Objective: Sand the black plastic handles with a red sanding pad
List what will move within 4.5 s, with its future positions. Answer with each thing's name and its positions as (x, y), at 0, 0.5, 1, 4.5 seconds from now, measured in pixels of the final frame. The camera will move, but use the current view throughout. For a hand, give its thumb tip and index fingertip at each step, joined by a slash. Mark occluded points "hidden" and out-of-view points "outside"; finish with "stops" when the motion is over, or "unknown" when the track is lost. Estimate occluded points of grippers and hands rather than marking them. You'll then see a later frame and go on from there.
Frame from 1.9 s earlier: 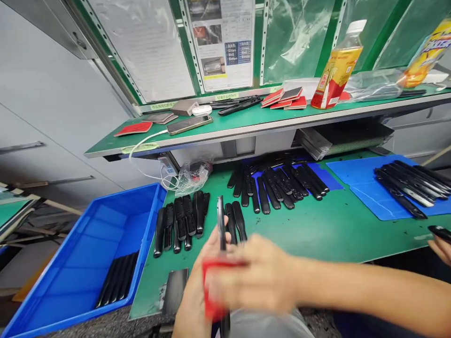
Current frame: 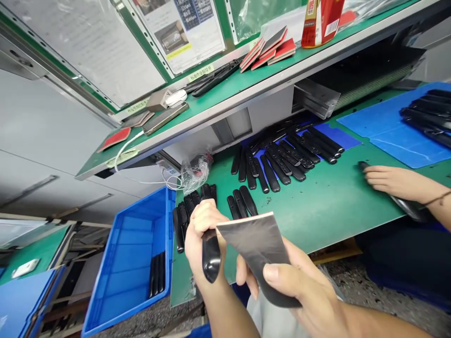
red sanding pad: (259, 255) (225, 287) (277, 231) (247, 211)
black plastic handle: (210, 239) (207, 233) (206, 228) hidden
black plastic handle: hidden (366, 181) (366, 181) (225, 241)
left hand: (204, 206)/(194, 223) (203, 207)/(190, 222) (205, 209)/(214, 212) (237, 233)/(236, 234)
right hand: (267, 265)/(248, 275) (255, 259)/(222, 268) (282, 249)/(261, 233) (262, 241)/(238, 205)

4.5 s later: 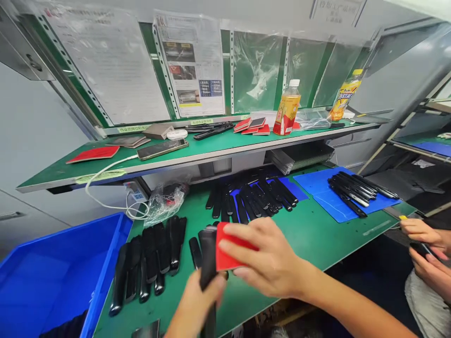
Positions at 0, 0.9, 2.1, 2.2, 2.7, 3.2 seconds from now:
red sanding pad: (234, 247) (231, 242) outside (216, 327) (250, 276) (236, 241)
black plastic handle: (209, 277) (208, 277) (208, 262) (203, 267) (201, 260) (192, 276)
left hand: (214, 273)/(212, 274) (199, 243)/(187, 259) (204, 239)/(187, 252) (199, 239)/(182, 252) (190, 240)/(181, 253) (178, 242)/(170, 254)
right hand: (244, 274)/(228, 241) (239, 252)/(232, 231) outside outside (252, 266)/(240, 257) (230, 245)/(235, 245)

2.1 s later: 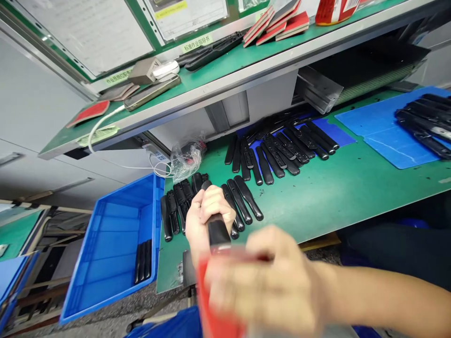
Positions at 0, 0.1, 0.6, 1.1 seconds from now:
red sanding pad: (222, 296) (230, 286) (271, 238) (254, 195)
black plastic handle: (215, 221) (212, 225) (211, 217) (196, 238)
left hand: (214, 194)/(197, 207) (210, 194)/(193, 207) (201, 195)/(193, 208) (180, 199)/(175, 211)
right hand: (238, 331)/(220, 328) outside (273, 228)/(257, 213) (245, 200)/(253, 199)

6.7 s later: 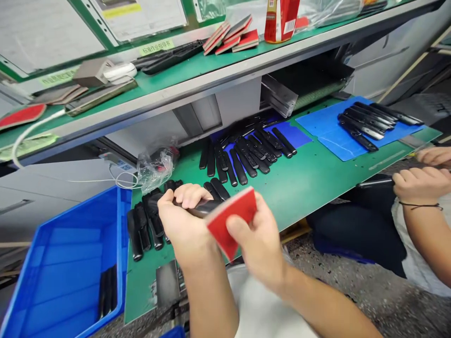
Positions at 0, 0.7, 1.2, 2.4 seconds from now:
red sanding pad: (231, 222) (243, 210) (248, 218) hidden
black plastic handle: (197, 207) (181, 232) (194, 226) (271, 179)
left hand: (172, 186)/(171, 200) (175, 196)/(157, 212) (166, 189)/(168, 197) (293, 147)/(288, 141)
right hand: (241, 196)/(246, 191) (239, 190)/(240, 187) (249, 262)/(234, 215) unknown

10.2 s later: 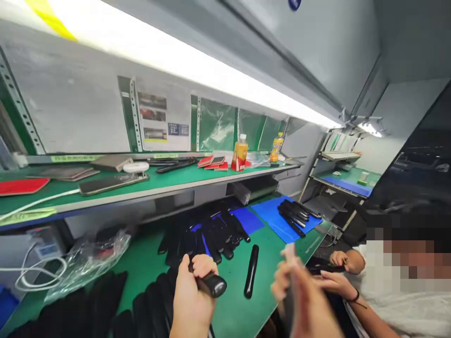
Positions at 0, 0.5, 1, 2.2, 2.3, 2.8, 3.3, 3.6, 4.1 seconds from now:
red sanding pad: hidden (243, 267) (248, 310) (239, 317) (238, 314) (238, 300) (239, 289) (225, 267) (232, 310)
black plastic handle: (206, 280) (213, 286) (208, 281) (194, 285) (192, 284) (194, 288) (195, 292) (161, 288) (180, 289)
left hand: (194, 252)/(190, 261) (196, 248)/(193, 260) (198, 249)/(193, 262) (184, 251)/(182, 263) (184, 251)/(183, 262) unknown

